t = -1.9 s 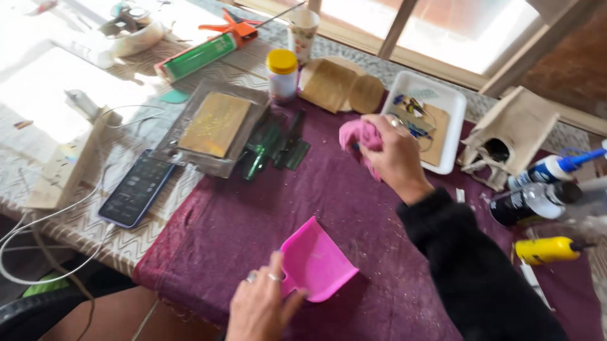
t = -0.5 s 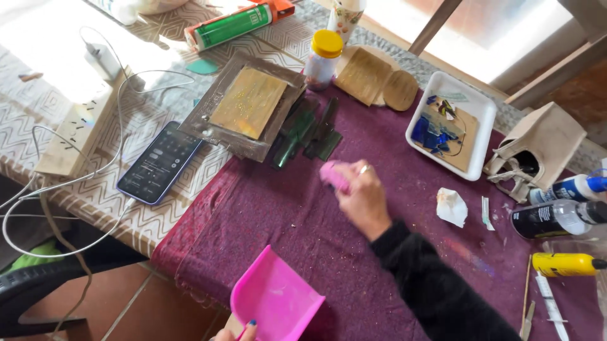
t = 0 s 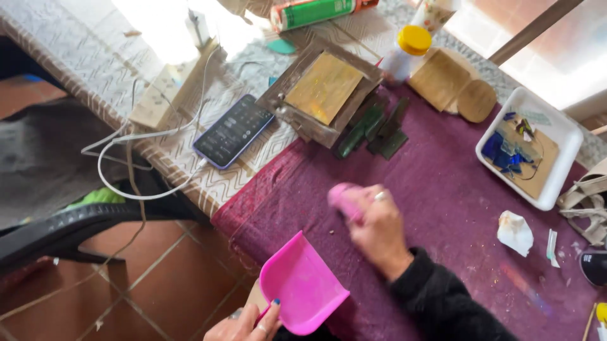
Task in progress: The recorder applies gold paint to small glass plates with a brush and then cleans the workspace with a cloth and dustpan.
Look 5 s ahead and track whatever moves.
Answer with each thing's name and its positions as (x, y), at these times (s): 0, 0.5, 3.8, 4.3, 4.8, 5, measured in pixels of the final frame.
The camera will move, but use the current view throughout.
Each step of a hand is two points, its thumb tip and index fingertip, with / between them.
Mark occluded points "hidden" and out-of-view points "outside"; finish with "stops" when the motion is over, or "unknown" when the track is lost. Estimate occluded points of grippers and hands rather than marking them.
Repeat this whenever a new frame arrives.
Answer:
pink plastic dustpan: (302, 284) (276, 282) hidden hidden (409, 329) (405, 332)
pink cloth: (346, 201) (278, 215) (468, 178) (483, 174) (497, 213) (453, 292)
left hand: (275, 315)/(275, 302) (251, 310)/(248, 299) unknown
right hand: (355, 212)/(350, 196) (298, 213)/(280, 204) (467, 197)/(468, 178) (481, 193)/(480, 172) (492, 237)/(487, 214) (470, 302)/(455, 276)

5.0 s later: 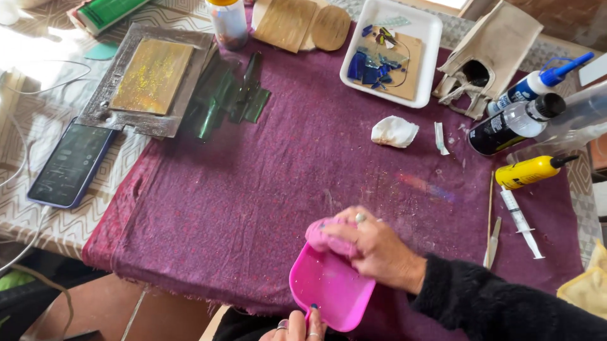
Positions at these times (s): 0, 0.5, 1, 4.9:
pink plastic dustpan: (331, 286) (325, 284) (322, 286) (354, 285)
pink cloth: (329, 237) (352, 220) (363, 188) (405, 231)
left hand: (320, 317)/(309, 310) (313, 316)/(302, 309) (308, 321)/(299, 311) (324, 313)/(324, 298)
right hand: (351, 237)/(322, 222) (367, 222)/(348, 207) (375, 201)/(353, 191) (393, 206)/(400, 176)

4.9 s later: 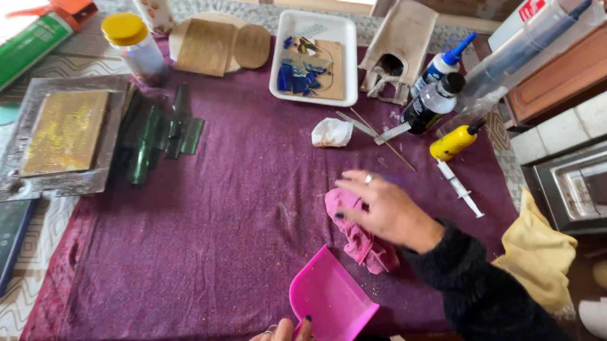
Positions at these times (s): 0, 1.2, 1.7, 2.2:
pink plastic dustpan: (331, 296) (335, 313) (307, 321) (277, 330)
pink cloth: (358, 232) (380, 251) (425, 226) (307, 301)
left hand: (308, 333)/(304, 317) outside/(308, 335) unknown
right hand: (342, 211)/(341, 181) (384, 267)/(377, 235) (427, 238)/(424, 205) (313, 326)/(305, 285)

